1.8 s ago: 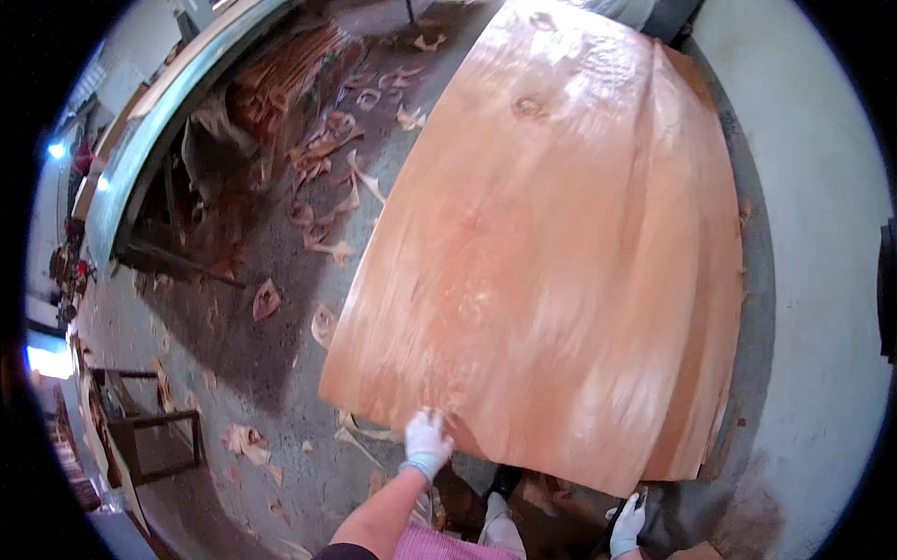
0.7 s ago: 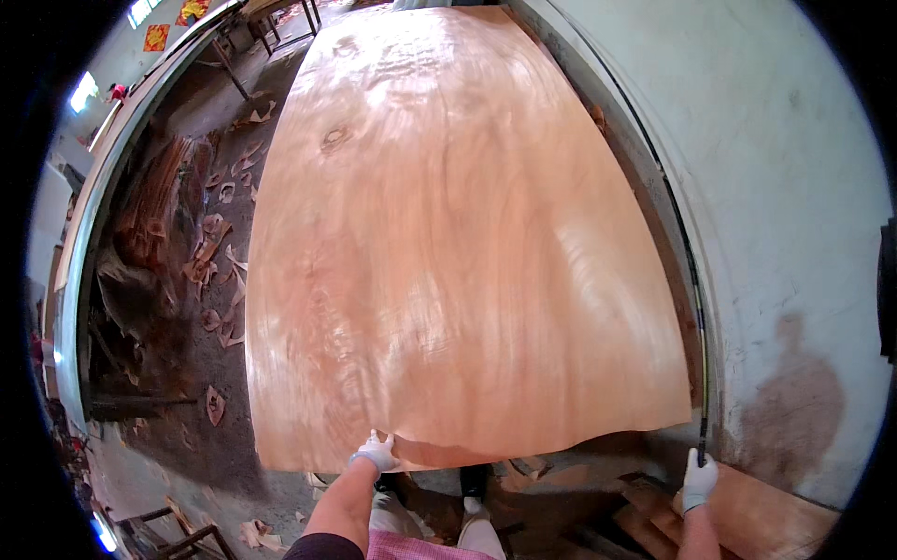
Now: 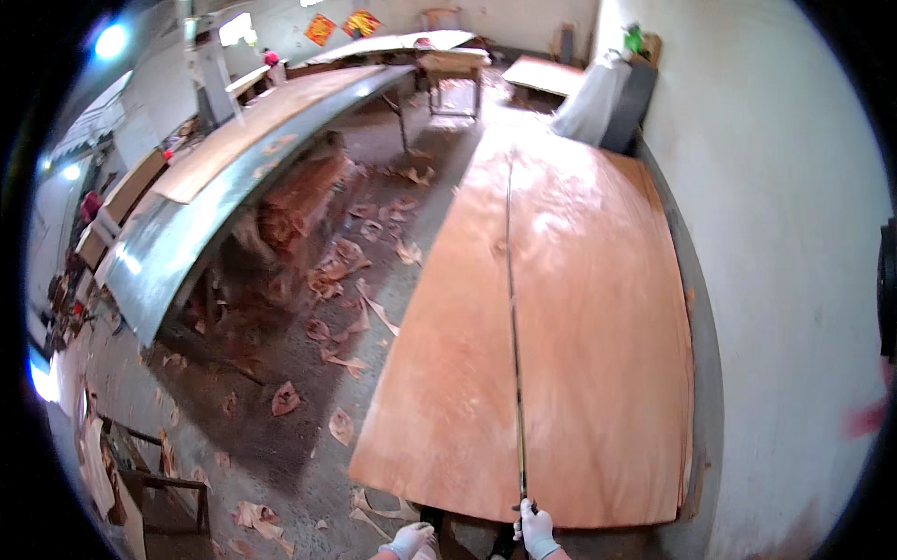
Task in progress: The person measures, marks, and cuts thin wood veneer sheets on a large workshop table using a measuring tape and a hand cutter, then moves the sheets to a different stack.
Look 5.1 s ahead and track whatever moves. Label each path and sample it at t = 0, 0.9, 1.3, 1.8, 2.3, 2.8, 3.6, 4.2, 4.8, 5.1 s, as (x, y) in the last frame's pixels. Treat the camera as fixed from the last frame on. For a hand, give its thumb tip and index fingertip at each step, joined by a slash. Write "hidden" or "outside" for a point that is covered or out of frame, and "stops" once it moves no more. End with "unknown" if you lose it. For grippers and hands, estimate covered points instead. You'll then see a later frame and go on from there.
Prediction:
long thin black rod: (516, 350) (470, 403) (476, 429) (429, 450) (398, 452) (331, 442) (254, 323) (200, 246) (182, 224) (188, 221)
small dark hand cutter: hidden (459, 496) hidden hidden hidden hidden (264, 426) (217, 299) (216, 225) (223, 203)
left hand: (432, 524)/(435, 530) outside outside outside outside outside (212, 527)/(222, 536) (174, 421)/(183, 436) (169, 355)/(174, 372) (178, 339)/(181, 355)
right hand: (525, 500)/(514, 511) (443, 497)/(457, 496) (434, 476)/(431, 487) (355, 558)/outside (356, 541)/(362, 557) (325, 556)/outside (258, 428)/(257, 439) (212, 302)/(215, 301) (214, 231)/(214, 234) (222, 202)/(230, 196)

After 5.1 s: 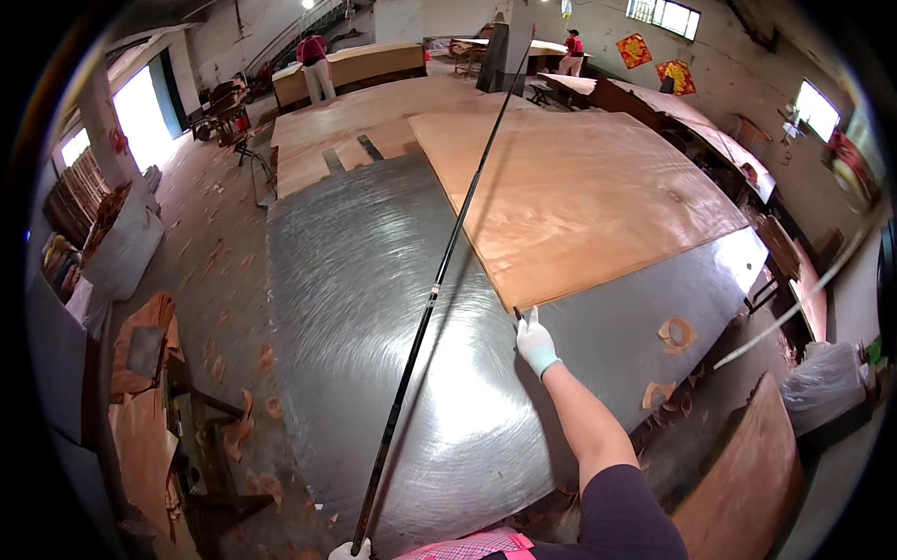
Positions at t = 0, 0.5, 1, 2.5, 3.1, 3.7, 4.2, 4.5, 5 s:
long thin black rod: (437, 287) (450, 282) (441, 286) (440, 425) (358, 500) (305, 497) (312, 499) (387, 474) (387, 474)
small dark hand cutter: (519, 315) (518, 282) (526, 269) outside outside (283, 555) outside outside outside
large veneer sheet with a small hole: (575, 196) (564, 190) (572, 192) (512, 323) (531, 258) stops
small irregular veneer offcut: (143, 455) (143, 455) (143, 455) (143, 455) (143, 455) (142, 465) (80, 412) (86, 391) (76, 437)
left hand: (366, 539)/(361, 552) (385, 538)/(381, 550) (380, 531)/(378, 538) (304, 559)/(298, 556) (234, 531)/(228, 524) (162, 474)/(165, 474) unknown
right hand: (521, 320)/(533, 309) (514, 288)/(525, 264) (509, 275)/(508, 275) outside outside outside/(278, 559) outside outside outside

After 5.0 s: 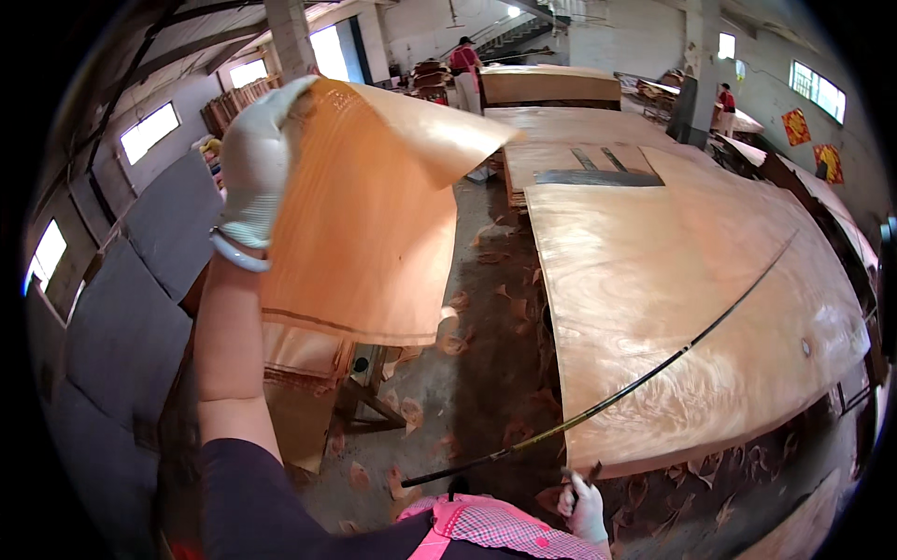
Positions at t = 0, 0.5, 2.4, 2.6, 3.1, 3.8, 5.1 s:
small dark hand cutter: (593, 475) (457, 363) (770, 505) (790, 485) (815, 449) (800, 350) (802, 354)
small irregular veneer offcut: (371, 217) (384, 210) (811, 378) (809, 333) (843, 305) (788, 330) (785, 345)
left hand: (303, 101)/(312, 73) (266, 106)/(267, 98) (817, 368)/(816, 369) (817, 294)/(816, 292) (838, 294)/(838, 289) (781, 283)/(782, 283) (785, 361)/(777, 349)
right hand: (577, 476)/(562, 473) (443, 377)/(445, 378) (767, 503)/(762, 503) (788, 486)/(782, 487) (812, 451)/(808, 450) (798, 353)/(792, 356) (803, 359)/(800, 361)

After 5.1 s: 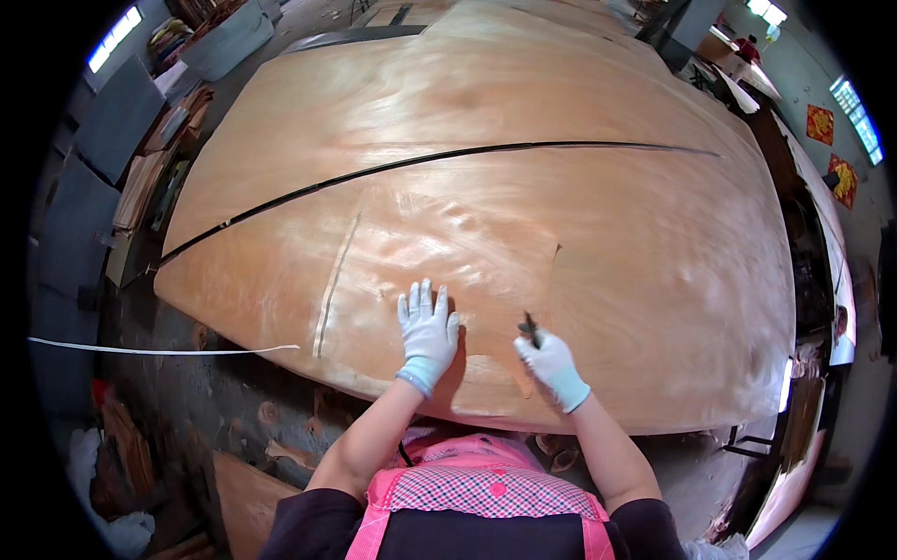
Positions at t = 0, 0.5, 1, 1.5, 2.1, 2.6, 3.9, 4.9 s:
small dark hand cutter: (531, 330) (452, 321) (564, 327) (458, 310) (541, 355) (502, 312) (498, 323) (481, 291)
small irregular veneer offcut: (435, 287) (431, 278) (431, 278) (431, 278) (431, 278) (431, 278) (340, 268) (296, 281)
small round veneer patch: hidden hidden hidden hidden hidden hidden (469, 309) (488, 316)
long white perforated tape strip: (161, 350) (161, 350) (161, 350) (161, 350) (161, 350) (161, 350) (161, 350) (154, 134)
left hand: (455, 318)/(440, 287) (444, 316)/(437, 288) (468, 318)/(433, 288) (467, 321)/(420, 289) (461, 327)/(479, 300) (466, 318)/(478, 294) (263, 337)/(264, 349) (299, 385)/(307, 359)
right hand: (522, 341)/(524, 340) (463, 349)/(463, 316) (589, 321)/(559, 322) (480, 298)/(454, 305) (547, 387)/(545, 347) (514, 325)/(494, 300) (506, 324)/(497, 313) (487, 298)/(471, 277)

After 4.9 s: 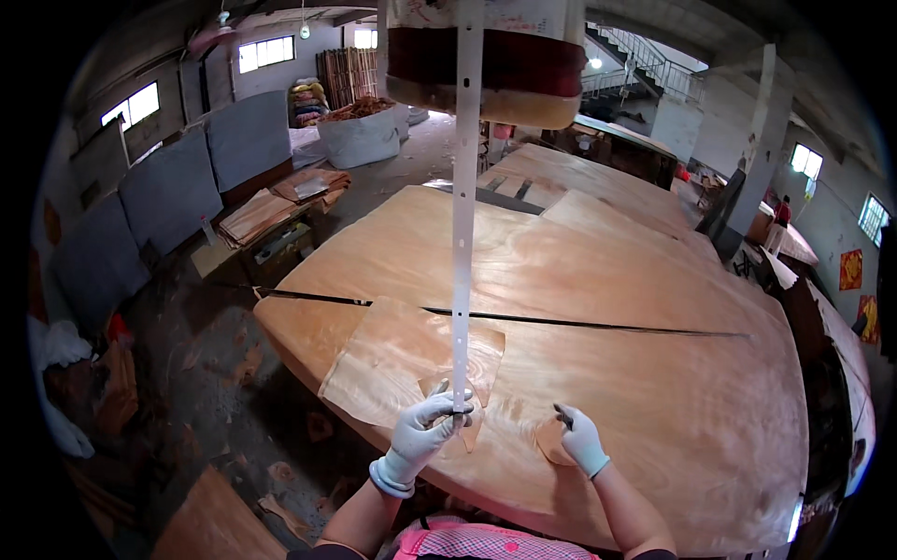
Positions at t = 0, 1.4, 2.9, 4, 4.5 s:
small dark hand cutter: (563, 416) (511, 469) (564, 451) (589, 463) (587, 462)
long white perforated tape strip: (464, 224) (290, 366) stops
left hand: (461, 420)/(468, 408) (495, 448)/(503, 445) (517, 453)/(517, 463) (565, 441)/(559, 449) (547, 462)/(540, 473)
right hand: (566, 422)/(558, 405) (501, 478)/(490, 456) (545, 457)/(535, 434) (581, 461)/(574, 436) (575, 461)/(573, 434)

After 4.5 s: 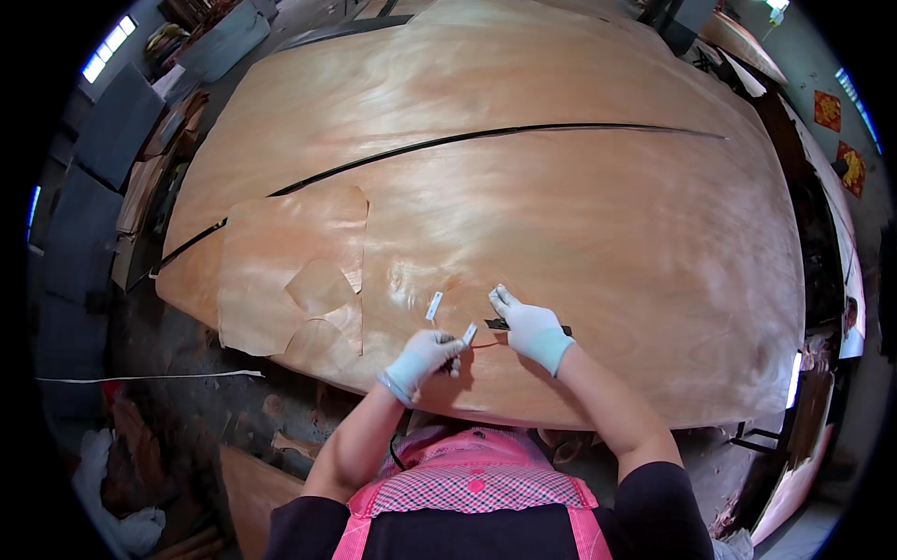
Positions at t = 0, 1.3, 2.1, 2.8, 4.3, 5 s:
long thin black rod: (418, 146) (418, 146) (418, 146) (418, 146) (280, 222) (285, 170)
small dark hand cutter: (521, 328) (546, 368) (492, 364) (252, 388) (187, 239) (205, 173)
small irregular veneer offcut: (294, 276) (294, 276) (294, 276) (179, 348) (109, 249) (144, 197)
short white tape piece: (468, 333) (520, 328) (514, 335) (514, 335) hidden hidden
left hand: (464, 341)/(460, 356) (519, 330)/(512, 347) (276, 376)/(285, 379) (177, 395)/(184, 391) (91, 229)/(96, 227) (118, 198)/(123, 199)
right hand: (505, 329)/(495, 292) (551, 378)/(549, 336) (495, 372)/(476, 339) (253, 382)/(229, 369) (181, 243)/(191, 232) (199, 177)/(208, 169)

